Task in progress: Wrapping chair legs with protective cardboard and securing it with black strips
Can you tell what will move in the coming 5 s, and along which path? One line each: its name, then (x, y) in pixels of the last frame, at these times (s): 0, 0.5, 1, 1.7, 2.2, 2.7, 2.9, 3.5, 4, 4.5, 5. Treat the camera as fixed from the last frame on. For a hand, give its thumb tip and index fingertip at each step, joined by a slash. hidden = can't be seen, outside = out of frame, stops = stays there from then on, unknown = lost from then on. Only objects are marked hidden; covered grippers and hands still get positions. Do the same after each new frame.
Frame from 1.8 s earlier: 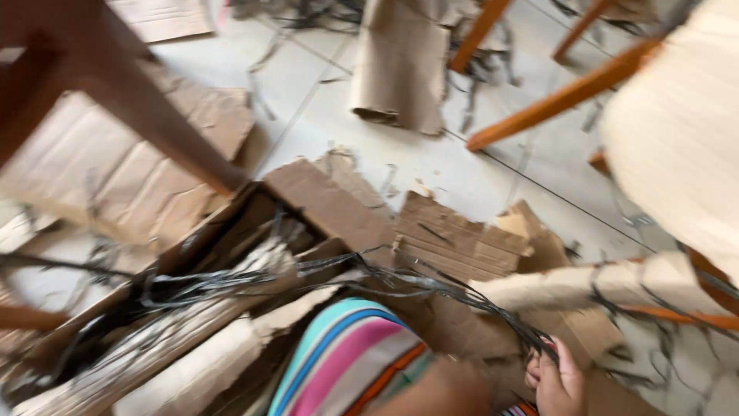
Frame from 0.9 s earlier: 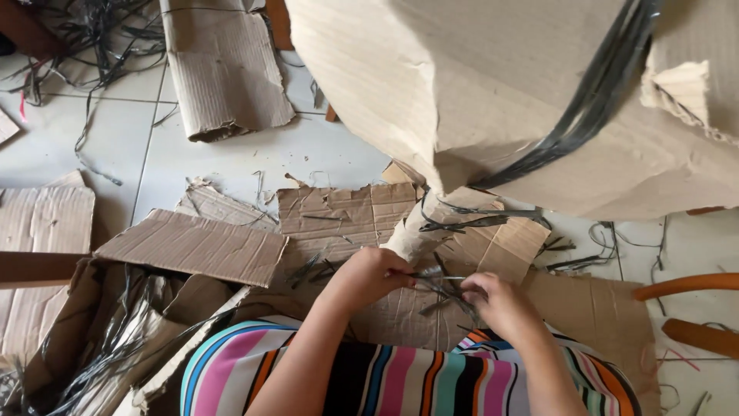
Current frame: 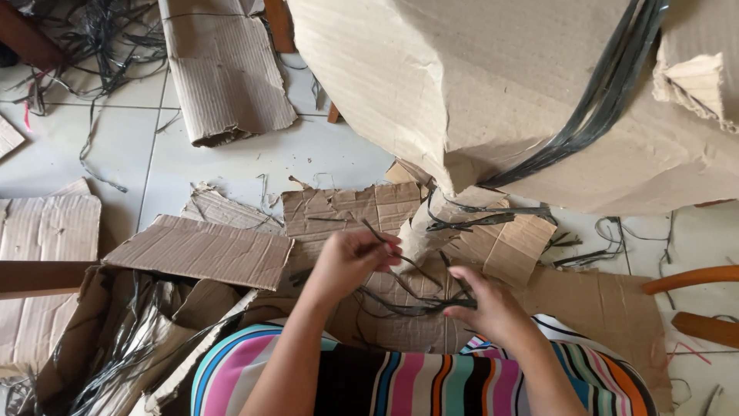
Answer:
single black plastic strip: (402, 257) (439, 256) (452, 236) (448, 238) (444, 242) (448, 236) (442, 237) (433, 242) (429, 241) (429, 245) (434, 245)
left hand: (393, 250)/(400, 248) (407, 250)/(410, 246) (406, 245)/(412, 214) (415, 243)/(404, 232) (411, 242)/(396, 217) (409, 235)/(402, 222) (406, 232)/(406, 220) (403, 222)/(406, 215) (400, 240)/(404, 245) (430, 256)/(425, 258) (437, 248)/(430, 251)
right hand: (444, 315)/(450, 275) (491, 278)/(481, 272) (524, 267)/(522, 256) (498, 247)/(497, 248) (498, 249)/(497, 251) (520, 239)/(520, 238) (496, 232)/(495, 235) (463, 239)/(459, 241) (444, 259)/(453, 249) (445, 239)/(452, 251) (441, 258)/(443, 274)

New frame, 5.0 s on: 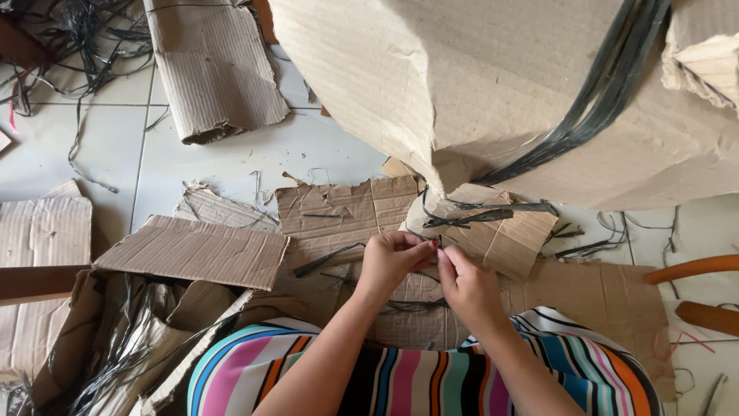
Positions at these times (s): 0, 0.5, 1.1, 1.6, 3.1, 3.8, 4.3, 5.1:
left hand: (435, 244)/(428, 247) (433, 247)/(427, 251) (427, 259)/(428, 255) (425, 268)/(430, 276) (415, 241)/(423, 252) (435, 242)/(437, 243) (431, 248)/(433, 247) (430, 250)/(432, 249)
right hand: (439, 254)/(442, 271) (425, 275)/(417, 268) (429, 252)/(434, 251) (427, 258)/(425, 252) (448, 237)/(450, 241) (452, 231)/(456, 239) (428, 272)/(436, 279) (417, 277)/(422, 276)

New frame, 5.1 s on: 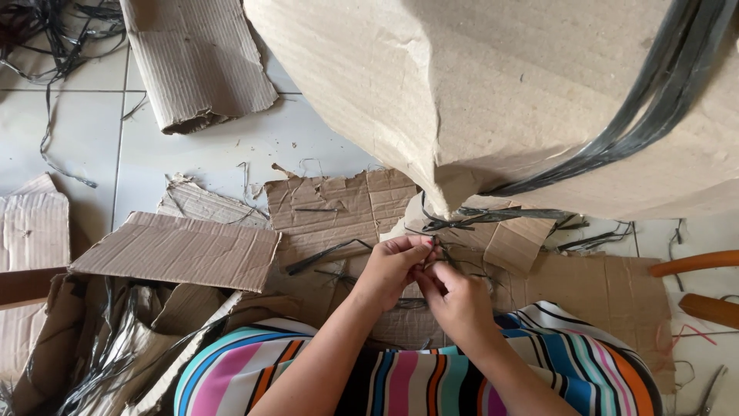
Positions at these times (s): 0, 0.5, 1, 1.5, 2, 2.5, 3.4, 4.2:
right hand: (417, 276)/(421, 275) (432, 245)/(428, 263) (435, 248)/(435, 246) (433, 243)/(439, 241) (436, 243)/(444, 238) (432, 242)/(429, 250) (430, 243)/(434, 238) (425, 251)/(427, 243)

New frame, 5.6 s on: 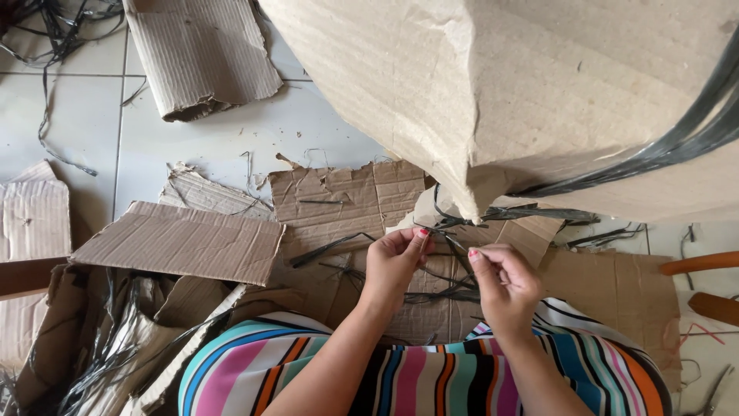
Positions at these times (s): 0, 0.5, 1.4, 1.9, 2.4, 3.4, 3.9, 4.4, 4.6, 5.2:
single black plastic strip: (326, 246) (326, 246) (340, 244) (418, 284) (426, 250) (415, 231) (414, 242) (413, 253) (415, 255) (419, 260)
left hand: (426, 231)/(429, 234) (441, 236)/(445, 240) (380, 258)/(379, 251) (405, 281)/(411, 285) (371, 232)/(367, 217) (397, 226)/(405, 217) (391, 229)/(401, 206) (406, 255)/(401, 262) (414, 256)/(408, 263) (416, 264)/(414, 268)
right hand: (472, 248)/(467, 250) (450, 261)/(444, 270) (432, 276)/(437, 276) (434, 285)/(431, 286) (550, 233)/(543, 226) (451, 228)/(451, 240) (460, 228)/(456, 241) (440, 251)/(439, 265) (442, 273)/(434, 270) (432, 262)/(427, 260)

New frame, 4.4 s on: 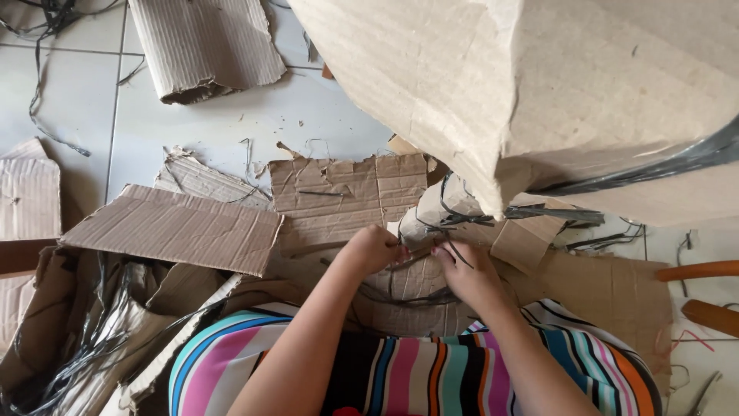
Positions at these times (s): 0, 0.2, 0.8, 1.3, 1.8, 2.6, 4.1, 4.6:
left hand: (405, 253)/(400, 259) (413, 253)/(407, 260) (415, 262)/(413, 266) (413, 269)/(410, 278) (417, 273)/(414, 281) (398, 268)/(403, 264) (435, 259)/(429, 253) (430, 247)/(426, 252)
right hand: (440, 250)/(439, 264) (442, 272)/(433, 269) (433, 261)/(427, 258) (412, 255)/(420, 258) (418, 251)/(423, 261) (425, 261)/(427, 272) (440, 234)/(450, 258) (445, 237)/(453, 259)

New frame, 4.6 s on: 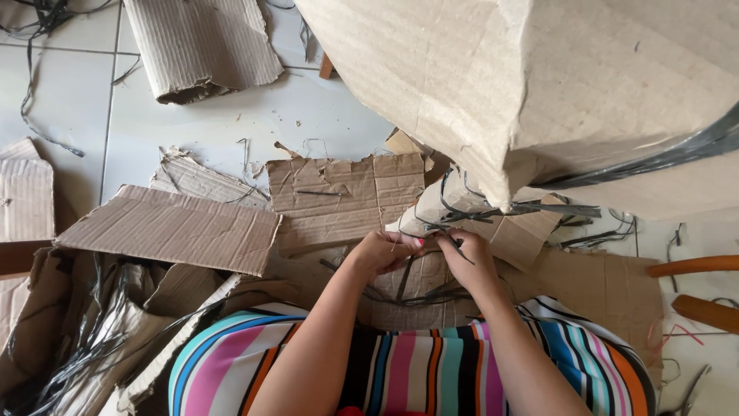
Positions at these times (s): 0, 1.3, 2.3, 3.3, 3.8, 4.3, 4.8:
left hand: (425, 243)/(421, 248) (421, 250)/(421, 244) (418, 245)/(410, 254) (416, 249)/(410, 250) (414, 252)/(409, 257) (413, 258)/(402, 261) (401, 258)/(392, 259)
right hand: (440, 234)/(448, 255) (433, 242)/(435, 247) (414, 250)/(416, 242) (425, 243)/(427, 238) (429, 238)/(430, 231) (427, 246)/(421, 249) (442, 225)/(443, 249)

